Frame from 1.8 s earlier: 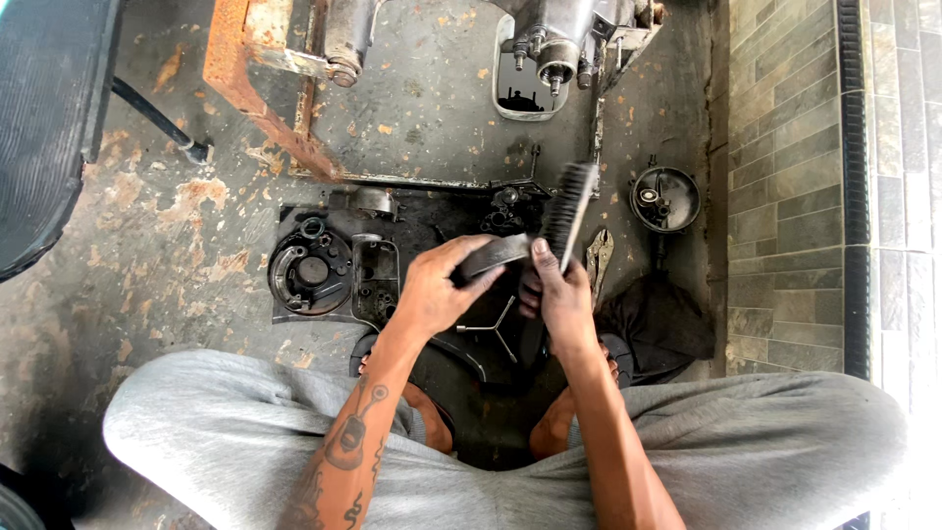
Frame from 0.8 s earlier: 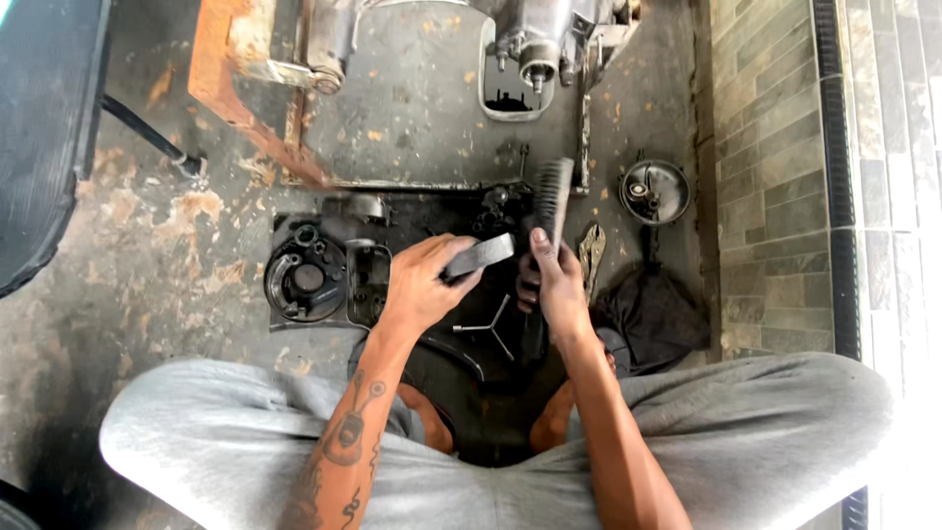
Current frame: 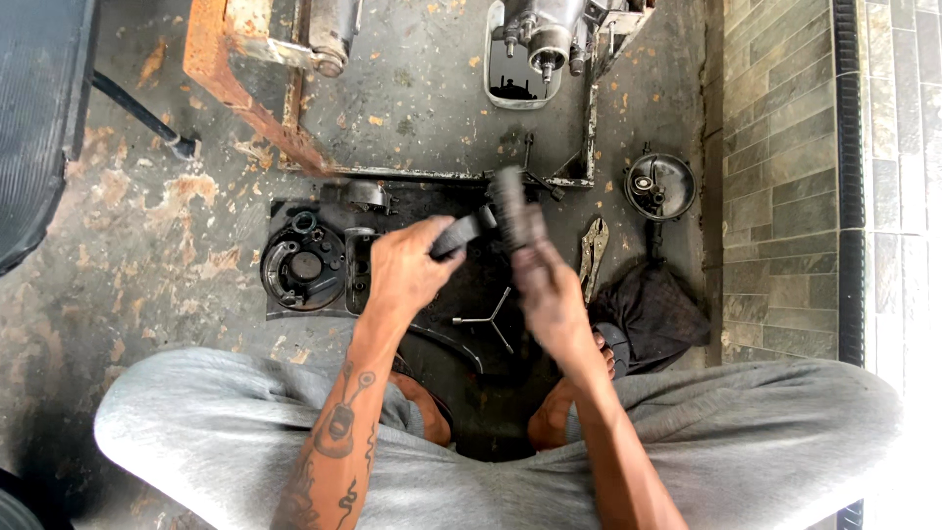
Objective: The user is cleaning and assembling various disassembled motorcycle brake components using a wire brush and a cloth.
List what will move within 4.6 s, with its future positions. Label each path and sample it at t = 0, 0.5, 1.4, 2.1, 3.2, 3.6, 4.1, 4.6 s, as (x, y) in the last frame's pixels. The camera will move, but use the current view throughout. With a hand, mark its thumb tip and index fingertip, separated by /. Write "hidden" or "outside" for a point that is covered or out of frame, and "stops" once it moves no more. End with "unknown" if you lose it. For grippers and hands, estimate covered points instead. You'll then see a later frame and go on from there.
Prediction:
wire brush: (521, 244) (497, 255) (543, 270) (519, 245) (547, 244) (503, 240) (535, 240) (535, 266)
curved metal brake shoe: (464, 233) (452, 239) (497, 248) (438, 233) (488, 236) (467, 264) (496, 256) (489, 258)
left hand: (460, 253)/(453, 226) (461, 253)/(451, 231) (494, 267)/(489, 243) (446, 251)/(439, 229) (478, 252)/(478, 236) (466, 275)/(477, 256) (478, 266)/(493, 247) (490, 276)/(493, 253)
right hand: (515, 240)/(507, 237) (496, 270)/(495, 238) (541, 223)/(541, 254) (519, 252)/(507, 255) (547, 223)/(536, 229) (502, 248)/(493, 213) (538, 225)/(529, 211) (528, 233)/(511, 255)

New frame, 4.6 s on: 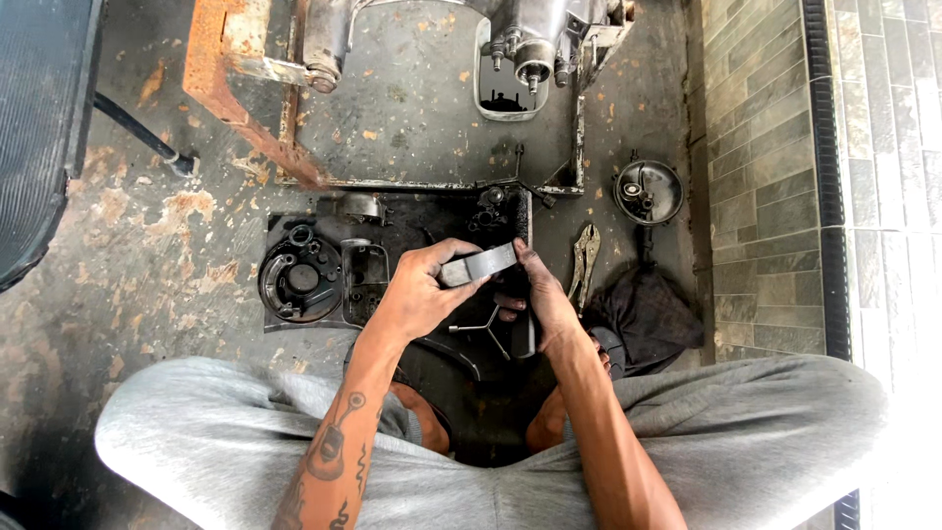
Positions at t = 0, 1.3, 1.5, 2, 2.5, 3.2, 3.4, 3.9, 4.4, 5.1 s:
wire brush: (524, 272) (530, 264) (528, 266) (532, 265) (531, 256) (543, 246) (545, 247) (527, 246) (529, 221) (542, 257)
curved metal brake shoe: (478, 265) (473, 258) (471, 261) (467, 241) (460, 230) (473, 235) (476, 243) (461, 255) (485, 263) (490, 263)
left hand: (479, 282)/(481, 260) (479, 272)/(478, 254) (473, 275)/(468, 255) (471, 258)/(464, 230) (440, 228)/(445, 222) (448, 240)/(454, 236) (465, 263)/(466, 256) (468, 270)/(465, 246) (483, 278)/(475, 255) (495, 276)/(495, 256)
right hand: (516, 240)/(501, 262) (533, 231)/(512, 262) (523, 237)/(499, 262) (520, 241)/(508, 262) (511, 245)/(510, 267) (521, 243)/(527, 265) (525, 247)/(531, 263) (505, 257)/(509, 252) (527, 215)/(530, 192) (519, 252)/(517, 268)

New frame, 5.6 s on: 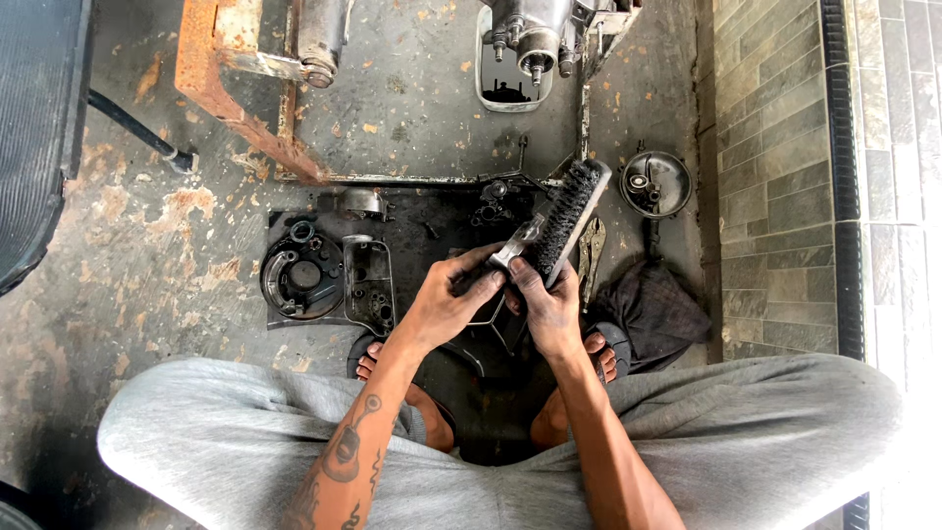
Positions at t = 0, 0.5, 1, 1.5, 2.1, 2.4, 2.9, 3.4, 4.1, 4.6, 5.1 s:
wire brush: (552, 250) (557, 249) (536, 256) (525, 247) (530, 250) (525, 252) (531, 252) (501, 271) (527, 250) (511, 249) (527, 243)
curved metal brake shoe: (503, 256) (504, 255) (494, 249) (488, 245) (490, 248) (488, 252) (490, 252) (425, 226) (445, 229) (439, 216) (454, 220)
left hand: (502, 276)/(514, 252) (489, 266)/(510, 253) (502, 279)/(503, 250) (496, 277)/(490, 248) (495, 282)/(488, 255) (494, 286)/(488, 261) (497, 288)/(486, 262) (437, 215)/(433, 209) (403, 216)/(431, 197) (442, 225)/(436, 214) (444, 226)/(437, 222)
right hand: (515, 260)/(519, 269) (520, 255)/(524, 264) (507, 252)/(510, 253) (499, 264)/(516, 251) (496, 267)/(509, 255) (492, 271)/(506, 255) (496, 269)/(508, 263) (508, 258)/(516, 216) (495, 258)/(505, 244) (483, 258)/(496, 242) (499, 250)/(508, 244)

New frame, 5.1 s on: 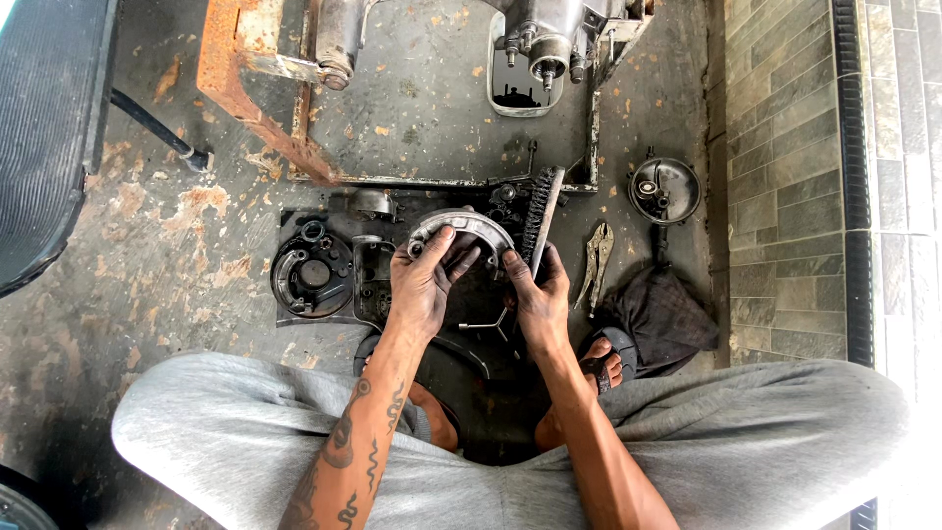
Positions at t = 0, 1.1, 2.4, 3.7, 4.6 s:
wire brush: (536, 247) (537, 243) (515, 237) (553, 261) (554, 263)
curved metal brake shoe: (464, 224) (461, 238) (480, 274) (505, 256) (508, 259)
left hand: (454, 229)/(447, 225) (457, 259)/(455, 238) (485, 289)/(483, 264) (506, 275)/(498, 245) (495, 255)/(505, 254)
right hand: (508, 254)/(517, 248) (518, 257)/(538, 222) (522, 257)/(511, 264) (539, 238)/(535, 257) (543, 237)/(535, 255)

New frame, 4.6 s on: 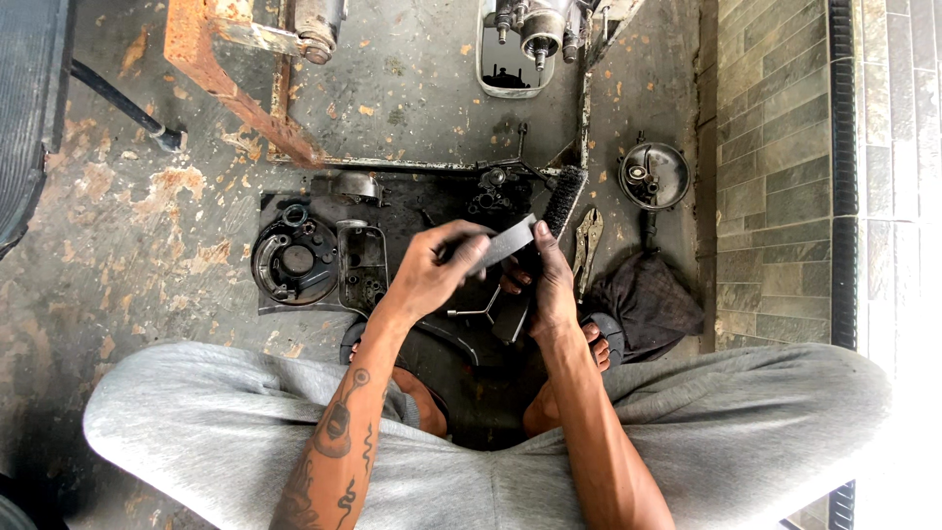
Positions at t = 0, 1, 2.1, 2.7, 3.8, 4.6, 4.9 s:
wire brush: (546, 247) (516, 198) (486, 239) (550, 242) (524, 268) (552, 259) (555, 259)
curved metal brake shoe: (500, 243) (475, 253) (453, 248) (479, 237) (482, 255) (484, 243) (489, 244)
left hand: (487, 239)/(497, 238) (485, 274)/(479, 254) (460, 262)/(461, 251) (475, 266)/(478, 238) (483, 272)/(489, 255) (484, 259)/(487, 238) (478, 266)/(478, 234)
right hand: (536, 221)/(527, 240) (515, 208)/(500, 206) (491, 257)/(485, 218) (532, 230)/(527, 232) (510, 231)/(495, 258) (549, 220)/(521, 252) (545, 223)/(530, 240)

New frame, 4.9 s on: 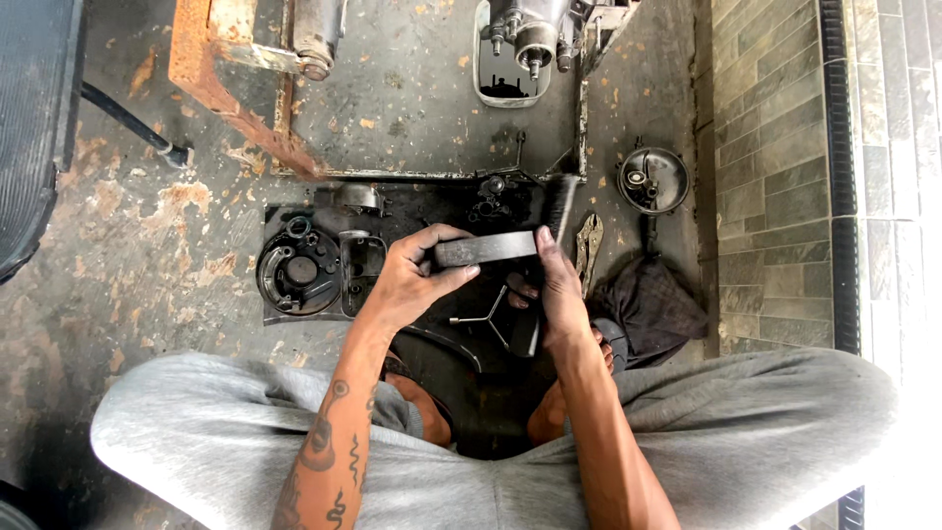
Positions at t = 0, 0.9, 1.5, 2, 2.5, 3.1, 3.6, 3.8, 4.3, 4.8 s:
wire brush: (552, 262) (511, 232) (545, 243) (508, 276) (481, 280) (407, 284) (369, 301) (375, 297) (402, 275) (471, 245)
curved metal brake shoe: (486, 249) (472, 257) (481, 238) (446, 272) (432, 270) stops
curved metal brake shoe: (269, 277) (269, 277) (269, 277) (269, 277) (269, 277) (269, 277) (260, 276) (265, 269) (255, 269) (402, 260)
left hand: (474, 271)/(474, 239) (469, 277)/(467, 251) (464, 258)/(453, 250) (435, 279)/(427, 280) (432, 286)/(425, 278) (312, 290)/(296, 284) (293, 290)/(281, 289) (302, 284)/(269, 300) (297, 271)/(276, 291) (411, 288)/(397, 279)
right hand: (541, 227)/(527, 245) (513, 225)/(505, 220) (522, 241)/(530, 248) (491, 288)/(499, 290) (466, 297)/(478, 292) (396, 306)/(407, 291) (365, 325)/(371, 314) (371, 322)/(378, 311) (390, 303)/(398, 301) (453, 223)/(447, 246)

